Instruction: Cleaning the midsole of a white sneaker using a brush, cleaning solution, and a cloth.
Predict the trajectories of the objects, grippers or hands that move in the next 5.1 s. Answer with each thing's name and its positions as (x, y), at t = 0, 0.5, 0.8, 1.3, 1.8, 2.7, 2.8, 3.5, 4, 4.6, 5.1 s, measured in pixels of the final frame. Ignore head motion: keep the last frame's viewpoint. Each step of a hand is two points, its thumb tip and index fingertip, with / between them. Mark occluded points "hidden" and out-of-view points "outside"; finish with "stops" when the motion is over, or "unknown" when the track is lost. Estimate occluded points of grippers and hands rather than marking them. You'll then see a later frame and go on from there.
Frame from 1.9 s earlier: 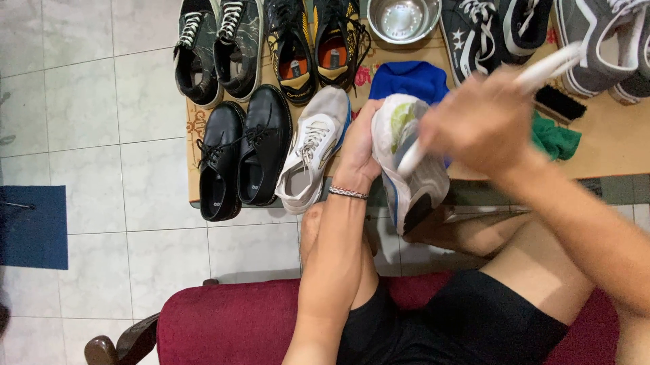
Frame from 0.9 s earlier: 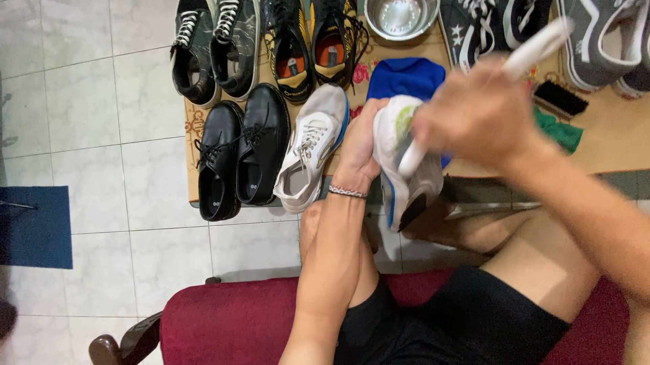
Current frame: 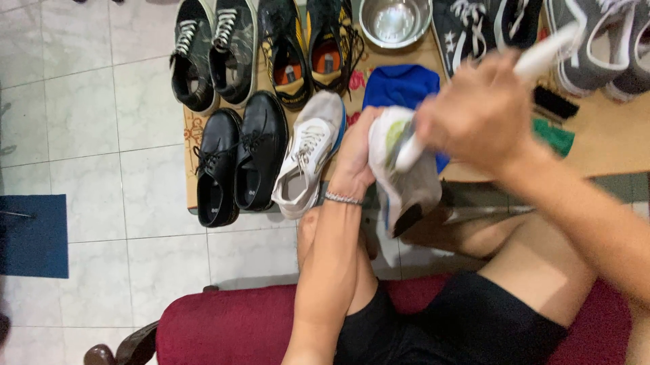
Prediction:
white sneaker with lime-patched sole: (403, 172) (404, 172) (405, 172) (408, 168) (403, 169) (411, 168) (407, 165) (412, 151) (400, 152) (386, 188) (385, 189)
white long-handled scrub brush: (481, 93) (487, 87) (479, 111) (483, 107) (479, 119) (514, 79) (480, 126) (495, 155) (458, 182) (416, 235) (422, 226)
left hand: (385, 112)/(391, 116) (386, 112)/(387, 119) (389, 112)/(394, 116) (383, 108)/(396, 110) (385, 110)/(393, 114) (388, 106)/(385, 119) (388, 108)/(391, 116) (377, 105)/(380, 114) (364, 113)/(370, 119) (345, 165)/(349, 171) (336, 178)/(340, 186)
right hand: (422, 103)/(434, 115) (422, 97)/(438, 114) (403, 131)/(423, 138) (429, 107)/(440, 128) (406, 139)/(435, 146) (445, 79)/(469, 104) (403, 136)/(430, 142) (507, 122)/(479, 154) (452, 187)/(441, 182) (407, 238)/(414, 202) (412, 236)/(417, 202)

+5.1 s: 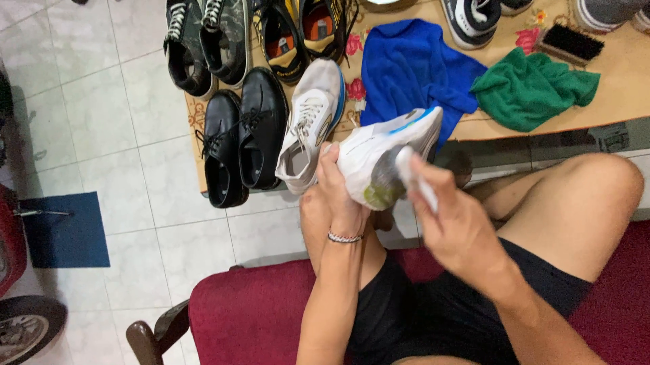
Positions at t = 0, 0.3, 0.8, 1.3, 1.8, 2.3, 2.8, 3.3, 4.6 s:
white sneaker with lime-patched sole: (384, 154) (386, 154) (386, 155) (389, 153) (391, 151) (390, 145) (389, 150) (381, 94) (368, 74)
white long-handled scrub brush: (422, 188) (424, 189) (425, 187) (419, 200) (413, 203) (419, 188) (423, 174) (446, 99) (423, 78)
left hand: (333, 148)/(338, 156) (336, 147)/(338, 160) (337, 147)/(339, 161) (340, 144)/(341, 160) (340, 143)/(339, 158) (338, 140)/(338, 155) (339, 142)/(342, 154) (332, 55)/(327, 85) (336, 26)/(337, 47)
right hand: (412, 199)/(415, 164) (412, 198)/(414, 162) (412, 199)/(409, 158) (408, 210)/(400, 168) (403, 212)/(386, 171) (408, 195)/(381, 161) (417, 182)/(394, 145) (441, 116)/(451, 66) (406, 80)/(400, 41)

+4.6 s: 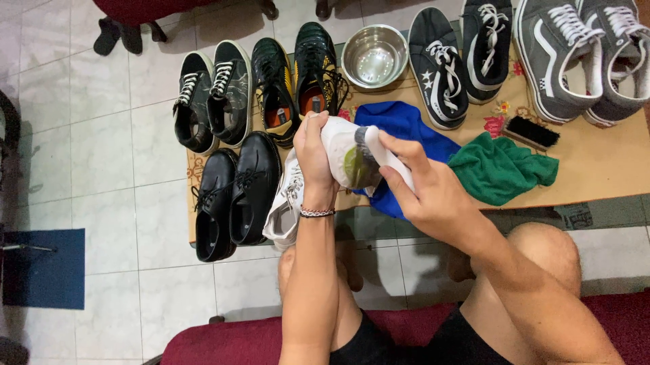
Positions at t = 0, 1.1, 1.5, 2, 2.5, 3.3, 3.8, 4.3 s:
white long-handled scrub brush: (396, 167) (401, 167) (406, 151) (403, 157) (406, 156) (403, 160) (405, 157) (407, 155)
right hand: (382, 167)/(377, 136) (390, 171)/(389, 141) (397, 151)/(396, 123) (394, 157)/(392, 127) (397, 156)/(395, 125) (394, 160)/(391, 129) (398, 158)/(396, 128) (397, 158)/(398, 125)

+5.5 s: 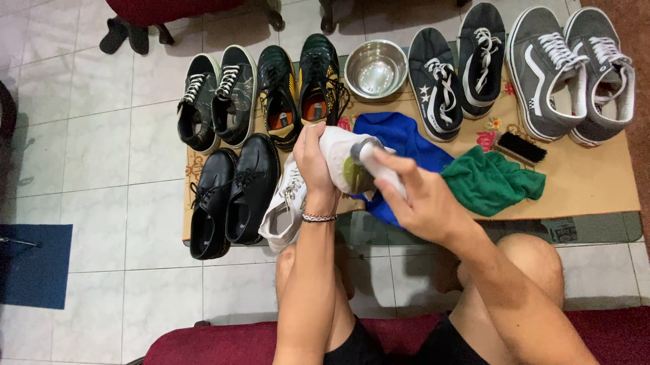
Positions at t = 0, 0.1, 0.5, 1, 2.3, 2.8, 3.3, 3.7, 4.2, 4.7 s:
white sneaker with lime-patched sole: (349, 159) (348, 159) (349, 160) (347, 160) (347, 159) (344, 158) (342, 157) (346, 159) (336, 148) (330, 144)
white long-handled scrub brush: (390, 180) (398, 167) (397, 170) (399, 168) (380, 193) (380, 201) (377, 211) (431, 166) (411, 101) (398, 84)
left hand: (322, 125)/(324, 143) (321, 126)/(323, 143) (324, 125)/(325, 143) (318, 125)/(321, 140) (314, 125)/(317, 141) (310, 126)/(312, 143) (305, 126)/(309, 141) (313, 121)/(319, 128) (307, 119)/(313, 122) (299, 115)/(305, 122)
right hand: (380, 181)/(376, 154) (387, 168)/(387, 143) (386, 170)/(385, 141) (389, 164)/(387, 134) (373, 189)/(362, 165) (368, 195)/(369, 165) (361, 207)/(364, 178) (424, 161)/(431, 141) (408, 99)/(409, 89) (396, 80)/(393, 78)

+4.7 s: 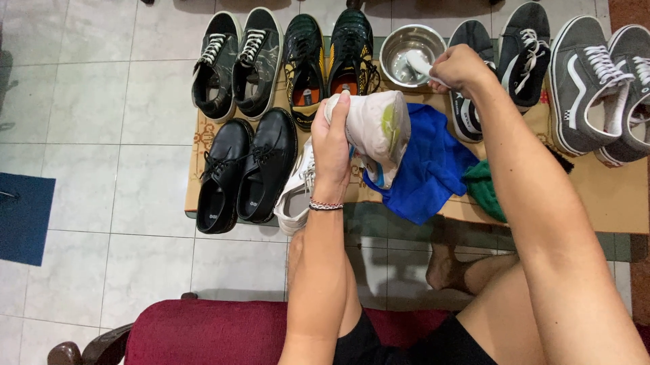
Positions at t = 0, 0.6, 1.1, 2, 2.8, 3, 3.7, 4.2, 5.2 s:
white sneaker with lime-patched sole: (372, 132) (367, 137) (377, 143) (393, 163) (388, 171) stops
white long-handled scrub brush: (435, 77) (433, 81) (434, 104) (462, 143) (466, 141) (478, 130) (454, 155) (463, 144) (482, 130)
left hand: (345, 96)/(348, 104) (339, 102)/(342, 111) (360, 97)/(361, 111) (386, 97)/(388, 110) (385, 106)/(387, 119) (384, 105)/(389, 120) (380, 106)/(391, 116) stops
right hand: (433, 72)/(430, 70) (430, 78)/(430, 78) (435, 102)/(426, 102) (422, 138)/(455, 148) (414, 149)/(450, 144) (422, 137)/(458, 133) (396, 167)/(446, 163) (404, 161)/(447, 149) (422, 152)/(467, 140)

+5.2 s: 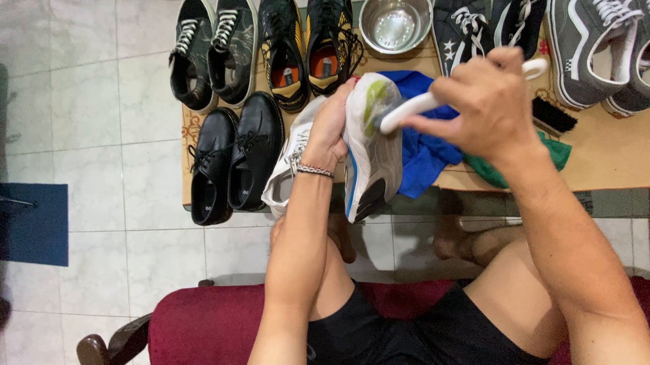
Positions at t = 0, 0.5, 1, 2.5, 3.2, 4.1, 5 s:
white sneaker with lime-patched sole: (373, 146) (372, 146) (374, 147) (367, 153) (364, 154) (362, 149) (360, 152)
white long-handled scrub brush: (459, 91) (439, 106) (438, 111) (466, 90) (438, 116) (461, 91) (453, 97)
left hand: (355, 79)/(368, 83) (355, 80)/(364, 88) (360, 79)/(362, 90) (369, 94)/(367, 104) (369, 97)/(356, 107) (364, 94)/(356, 103) (362, 93)/(354, 104)
right hand: (398, 122)/(445, 103) (384, 139)/(422, 116) (382, 147)/(423, 121) (409, 119)/(440, 95) (385, 150)/(422, 126) (412, 116)/(439, 96) (405, 122)/(436, 102)

